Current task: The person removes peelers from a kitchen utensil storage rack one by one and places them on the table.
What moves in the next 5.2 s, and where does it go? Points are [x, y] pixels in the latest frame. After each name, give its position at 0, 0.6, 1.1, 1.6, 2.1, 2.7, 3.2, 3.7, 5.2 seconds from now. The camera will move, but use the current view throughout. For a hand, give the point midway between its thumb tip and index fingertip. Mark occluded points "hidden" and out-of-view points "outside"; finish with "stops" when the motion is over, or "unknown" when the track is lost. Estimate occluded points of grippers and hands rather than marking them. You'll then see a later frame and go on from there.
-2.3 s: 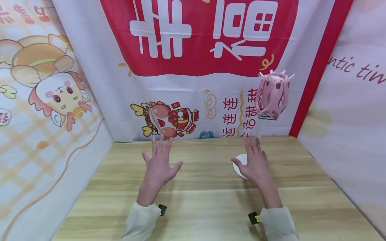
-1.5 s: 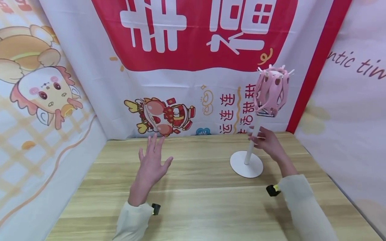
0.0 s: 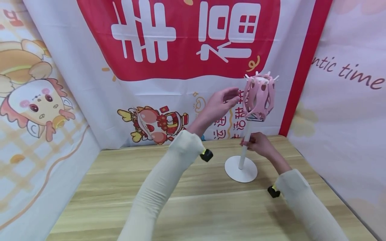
pink peeler: [247, 98] [246, 99] [241, 90] [229, 92] [213, 121] [209, 165] [212, 182] [214, 184] [213, 187]
left hand: [237, 94] [246, 90] [241, 83] [230, 85] [212, 115] [208, 156] [209, 173] [210, 176] [220, 138]

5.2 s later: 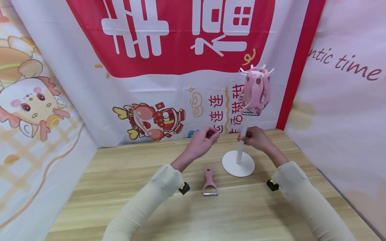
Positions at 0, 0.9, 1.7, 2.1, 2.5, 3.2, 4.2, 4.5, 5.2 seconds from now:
pink peeler: [248, 93] [248, 93] [246, 92] [243, 88] [234, 89] [203, 134] [190, 170] [191, 177] [189, 182]
left hand: [215, 134] [243, 90] [245, 86] [242, 83] [233, 85] [200, 129] [189, 164] [189, 170] [186, 177]
right hand: [236, 138] [236, 138] [236, 138] [236, 139] [236, 138] [236, 138] [236, 138] [235, 138] [271, 102]

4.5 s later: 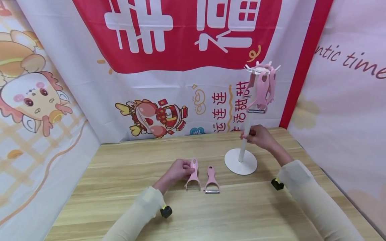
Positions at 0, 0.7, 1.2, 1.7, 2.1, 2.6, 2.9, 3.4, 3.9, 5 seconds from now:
pink peeler: [261, 93] [261, 93] [261, 93] [261, 93] [253, 93] [254, 94] [256, 94] [256, 95] [255, 95] [221, 105]
left hand: [192, 168] [189, 174] [189, 176] [188, 175] [188, 164] [224, 119] [245, 99] [252, 93] [252, 91] [217, 102]
right hand: [239, 136] [277, 100] [276, 68] [272, 68] [266, 69] stops

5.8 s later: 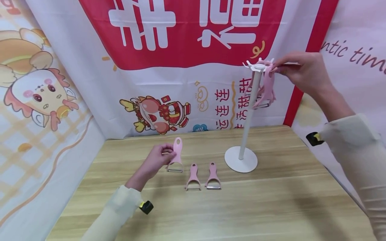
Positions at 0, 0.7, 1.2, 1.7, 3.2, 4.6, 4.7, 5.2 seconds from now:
pink peeler: [177, 155] [172, 175] [172, 179] [172, 180] [172, 179] [174, 182] stops
left hand: [174, 151] [169, 171] [168, 175] [168, 176] [168, 175] [167, 158] [172, 148] [232, 105]

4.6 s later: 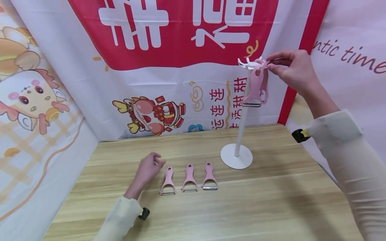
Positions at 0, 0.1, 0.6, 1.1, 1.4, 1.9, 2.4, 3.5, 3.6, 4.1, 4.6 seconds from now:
pink peeler: [255, 88] [255, 88] [255, 88] [257, 88] [259, 89] [261, 86] [246, 94] [183, 139] [180, 143] [165, 161] [155, 172]
left hand: [162, 159] [167, 149] [227, 105] [253, 84] [256, 84] [258, 81] [244, 87] [180, 134] [177, 138] [163, 156] [153, 168]

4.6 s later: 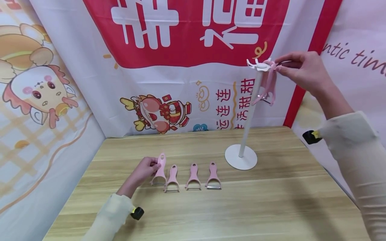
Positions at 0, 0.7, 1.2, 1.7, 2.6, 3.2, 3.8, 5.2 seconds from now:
pink peeler: [160, 169] [157, 177] [157, 179] [157, 179] [159, 183] hidden hidden hidden
pink peeler: [268, 86] [268, 86] [268, 86] [268, 86] [268, 86] [268, 86] [268, 86] [277, 78]
left hand: [159, 165] [155, 172] [154, 173] [155, 173] [177, 154] [203, 139] [246, 104] [275, 77]
right hand: [272, 64] [272, 64] [273, 64] [277, 65] [247, 106] stops

